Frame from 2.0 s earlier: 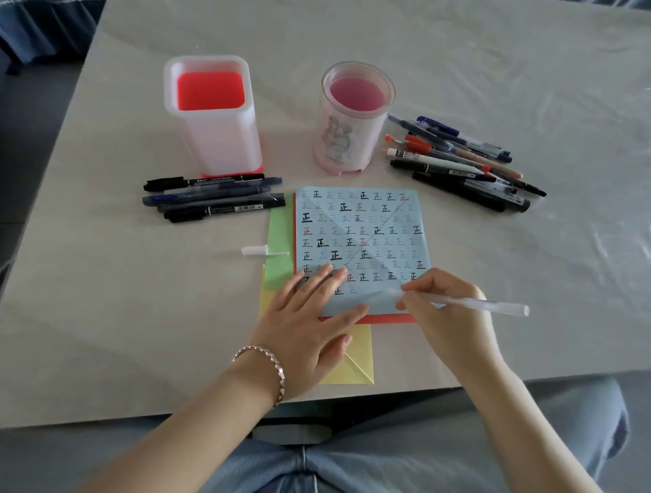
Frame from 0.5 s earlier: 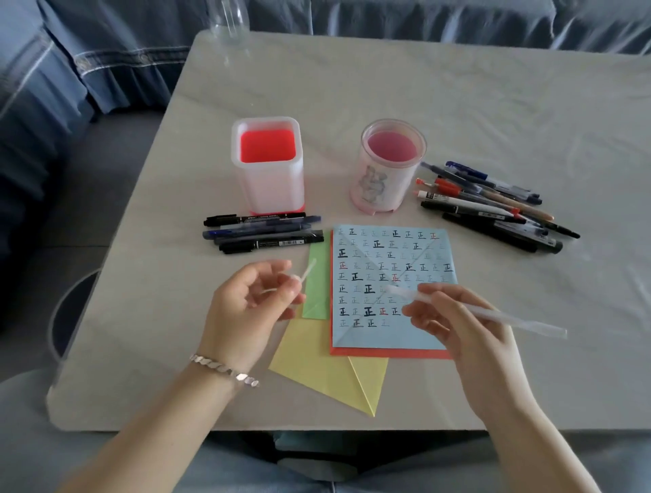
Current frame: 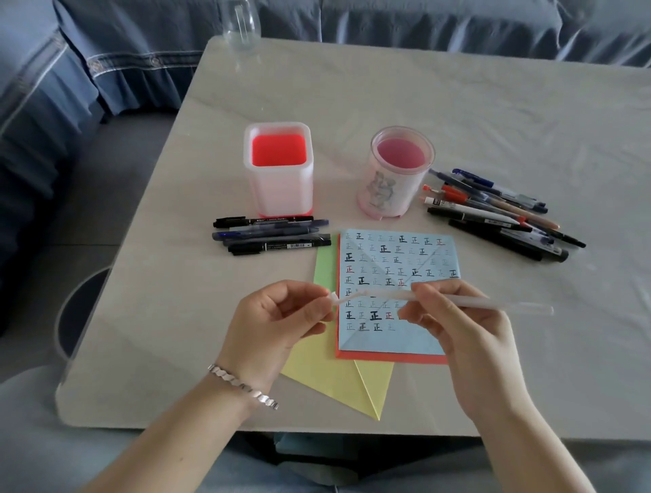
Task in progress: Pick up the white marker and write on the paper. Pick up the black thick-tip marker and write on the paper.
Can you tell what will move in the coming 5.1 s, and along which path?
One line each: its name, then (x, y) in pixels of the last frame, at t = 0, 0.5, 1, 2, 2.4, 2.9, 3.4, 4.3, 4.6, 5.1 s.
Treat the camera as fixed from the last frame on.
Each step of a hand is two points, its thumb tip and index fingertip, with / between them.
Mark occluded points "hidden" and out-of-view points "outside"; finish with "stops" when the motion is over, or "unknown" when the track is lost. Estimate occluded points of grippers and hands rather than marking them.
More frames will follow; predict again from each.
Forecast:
white marker: (463, 301) (410, 311) (291, 263) (66, 264) hidden hidden hidden hidden hidden hidden
white marker cap: (334, 298) (323, 314) hidden hidden hidden hidden hidden hidden hidden hidden
black thick-tip marker: (496, 239) (496, 239) (496, 239) (496, 239) (496, 239) (484, 236) (490, 253) (454, 273) (448, 290) (483, 294)
black fine-tip marker: (476, 219) (476, 219) (476, 219) (476, 219) (476, 219) (476, 219) (468, 237) (426, 236) stops
left hand: (334, 305)/(335, 301) (344, 321)/(345, 311) (233, 260)/(229, 268) (232, 268)/(238, 255) (367, 324)/(349, 286) (369, 329)/(353, 283) (369, 330)/(353, 283) (413, 289)/(410, 286) (416, 307)/(418, 322) (380, 314)/(368, 288)
right hand: (420, 290)/(403, 303) (363, 308)/(373, 314) (255, 266)/(251, 275) (307, 285)/(294, 284) (419, 269)/(407, 267) (490, 245)/(484, 227) (480, 248)/(485, 244) (463, 267)/(450, 261) (395, 274)/(420, 310) (435, 275)/(449, 305)

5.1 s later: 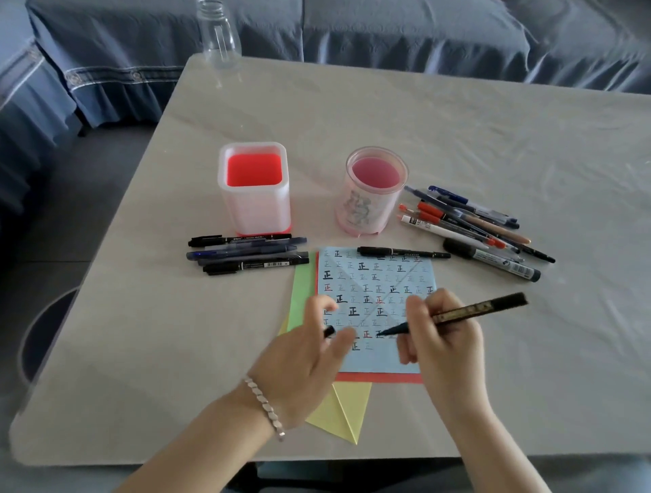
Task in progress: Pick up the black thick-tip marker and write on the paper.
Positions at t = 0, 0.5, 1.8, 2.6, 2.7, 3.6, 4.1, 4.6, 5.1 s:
black thick-tip marker: (455, 315) (471, 344) (434, 345) (435, 344) (434, 345) (435, 345) (432, 345) (447, 349) (448, 346)
short black marker cap: (328, 331) (270, 303) (267, 284) (267, 284) (267, 284) (267, 284) (267, 284) (267, 284) (270, 289)
left hand: (350, 340)/(341, 311) (266, 306)/(270, 300) (365, 393)/(374, 362) (365, 392)/(374, 361) (366, 392)/(373, 361) (366, 391)/(374, 362) (366, 392)/(374, 361) (366, 392)/(374, 364) (260, 299)/(269, 285)
right hand: (409, 296)/(422, 327) (422, 317)/(420, 335) (405, 321)/(413, 354) (408, 319)/(415, 354) (407, 319)/(414, 353) (404, 323)/(414, 354) (400, 325)/(414, 355) (417, 325)/(427, 356) (415, 319)/(421, 353)

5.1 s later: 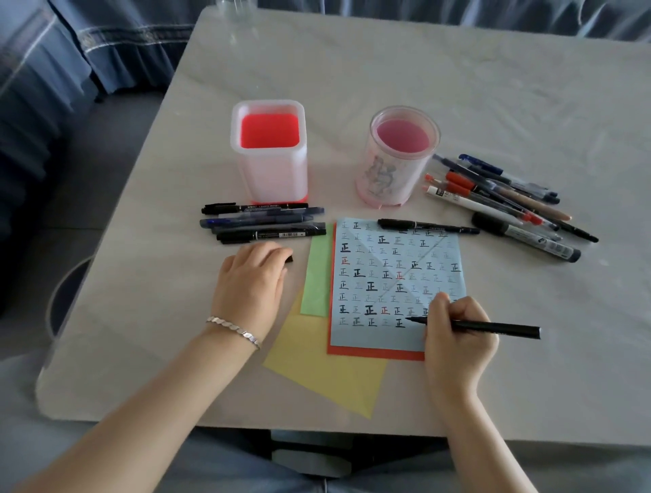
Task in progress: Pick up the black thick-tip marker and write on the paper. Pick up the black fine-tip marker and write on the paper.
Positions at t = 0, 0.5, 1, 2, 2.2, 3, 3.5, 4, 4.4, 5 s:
black thick-tip marker: (475, 326) (490, 312) (521, 308) (483, 320) (478, 317) (260, 207) stops
short black marker cap: (285, 259) (345, 291) (381, 317) (399, 337) hidden hidden hidden hidden hidden hidden
black fine-tip marker: (428, 227) (428, 227) (428, 227) (428, 227) (428, 227) (423, 227) (403, 269) (439, 295) (471, 300) (521, 324)
black marker cap with clip: hidden hidden hidden hidden hidden hidden hidden hidden (353, 305) (289, 272)
left hand: (274, 269)/(284, 256) (347, 291)/(359, 290) (418, 326)/(404, 295) (428, 336)/(433, 348) (437, 320)/(424, 362) (239, 222)/(240, 208) (381, 279)/(375, 277) (403, 310)/(401, 313) (396, 298)/(361, 292) (361, 319)/(376, 293)
right hand: (438, 297)/(442, 332) (450, 274)/(451, 304) (493, 264)/(479, 312) (446, 292)/(442, 334) (440, 298)/(447, 336) (431, 226)/(429, 215) (398, 268)/(403, 242) (392, 275)/(419, 307) (442, 276)/(467, 308) (494, 290)/(470, 291)

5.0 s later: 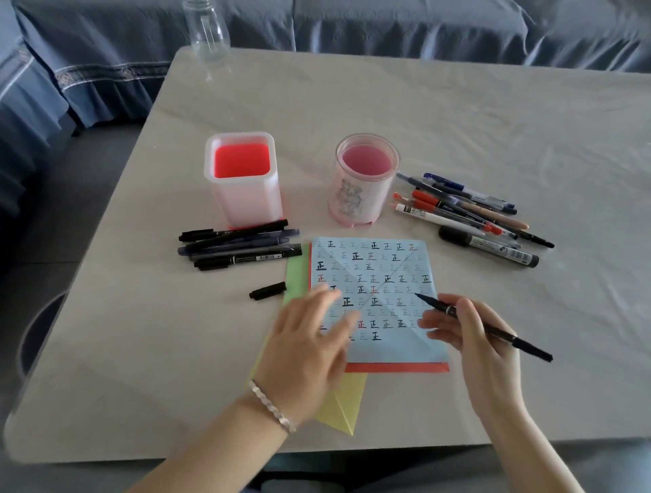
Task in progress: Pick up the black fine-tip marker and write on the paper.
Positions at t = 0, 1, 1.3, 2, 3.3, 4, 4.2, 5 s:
black fine-tip marker: (484, 327) (452, 338) (449, 338) (460, 335) (452, 336) (459, 338) (467, 340) (459, 331)
black marker cap with clip: (267, 291) (267, 291) (267, 291) (267, 291) (267, 291) (267, 291) (267, 291) (298, 298)
left hand: (337, 334)/(350, 308) (378, 386)/(385, 353) (378, 386)/(384, 354) (379, 384)/(384, 354) (381, 383)/(385, 350) (380, 384)/(385, 354) (380, 385)/(384, 355) (307, 298)/(303, 291)
right hand: (458, 297)/(436, 300) (413, 308)/(425, 343) (409, 308)/(422, 344) (418, 309)/(429, 342) (411, 314)/(416, 344) (420, 321)/(432, 348) (425, 311)/(434, 345) (416, 292)/(409, 309)

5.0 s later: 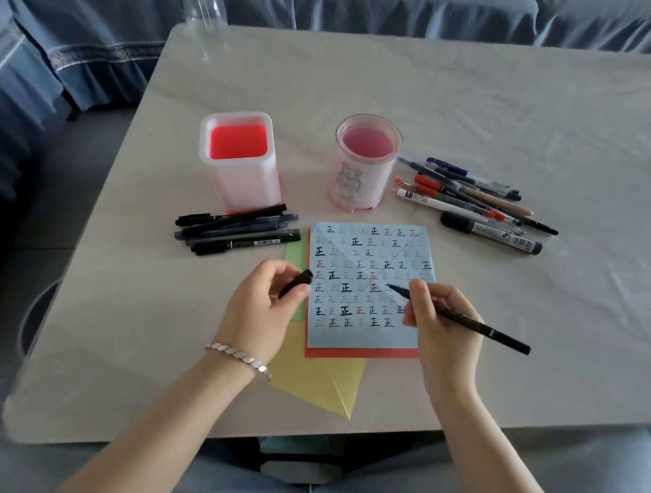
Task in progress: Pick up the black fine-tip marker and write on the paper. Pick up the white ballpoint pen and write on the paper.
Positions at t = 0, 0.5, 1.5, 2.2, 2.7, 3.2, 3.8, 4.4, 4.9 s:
black fine-tip marker: (460, 318) (477, 300) (490, 296) (247, 262) (240, 252) stops
black marker cap with clip: (296, 284) (347, 299) (413, 319) hidden hidden hidden hidden hidden hidden
white ballpoint pen: (441, 205) (441, 205) (441, 205) (434, 201) (433, 198) (511, 265) (498, 272) (478, 297) (472, 309)
blue paper with written characters: (373, 283) (373, 283) (373, 283) (373, 283) (374, 278) (364, 270) stops
left hand: (304, 284)/(301, 277) (363, 306)/(361, 292) (444, 313)/(413, 311) (225, 269)/(221, 263) (377, 330)/(355, 279) (349, 316)/(351, 273) (371, 316)/(369, 286) (376, 316)/(369, 286) (377, 317)/(369, 287)
right hand: (416, 279)/(409, 296) (458, 259)/(417, 290) (451, 271)/(462, 315) (430, 196)/(417, 182) (425, 197)/(434, 190) (533, 200)/(519, 262) (501, 226)/(506, 256) (422, 261)/(418, 271) (418, 287)/(426, 312)

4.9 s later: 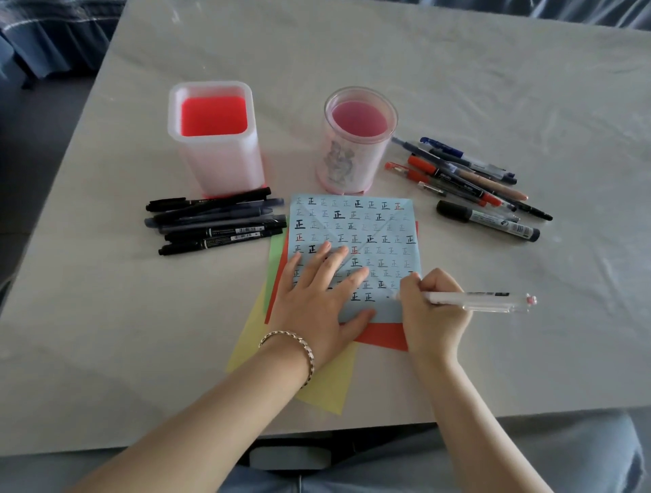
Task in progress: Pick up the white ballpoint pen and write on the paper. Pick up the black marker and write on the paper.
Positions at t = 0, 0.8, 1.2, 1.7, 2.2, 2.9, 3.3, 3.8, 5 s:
white ballpoint pen: (466, 299) (454, 294) (456, 294) (460, 295) (453, 295) (496, 269) (507, 291) (473, 287) (240, 232)
left hand: (368, 308)/(359, 275) (369, 307)/(361, 274) (368, 307)/(360, 274) (368, 307)/(360, 276) (368, 307)/(360, 274) (366, 307)/(359, 276) (369, 307)/(362, 274) (367, 306)/(361, 273) (212, 243)/(221, 223)
right hand: (411, 276)/(419, 302) (402, 272)/(413, 299) (402, 274)/(415, 300) (404, 277)/(415, 300) (398, 277)/(414, 303) (484, 230)/(442, 238) (546, 221)/(495, 283) (493, 221)/(476, 260) (458, 225)/(445, 214)

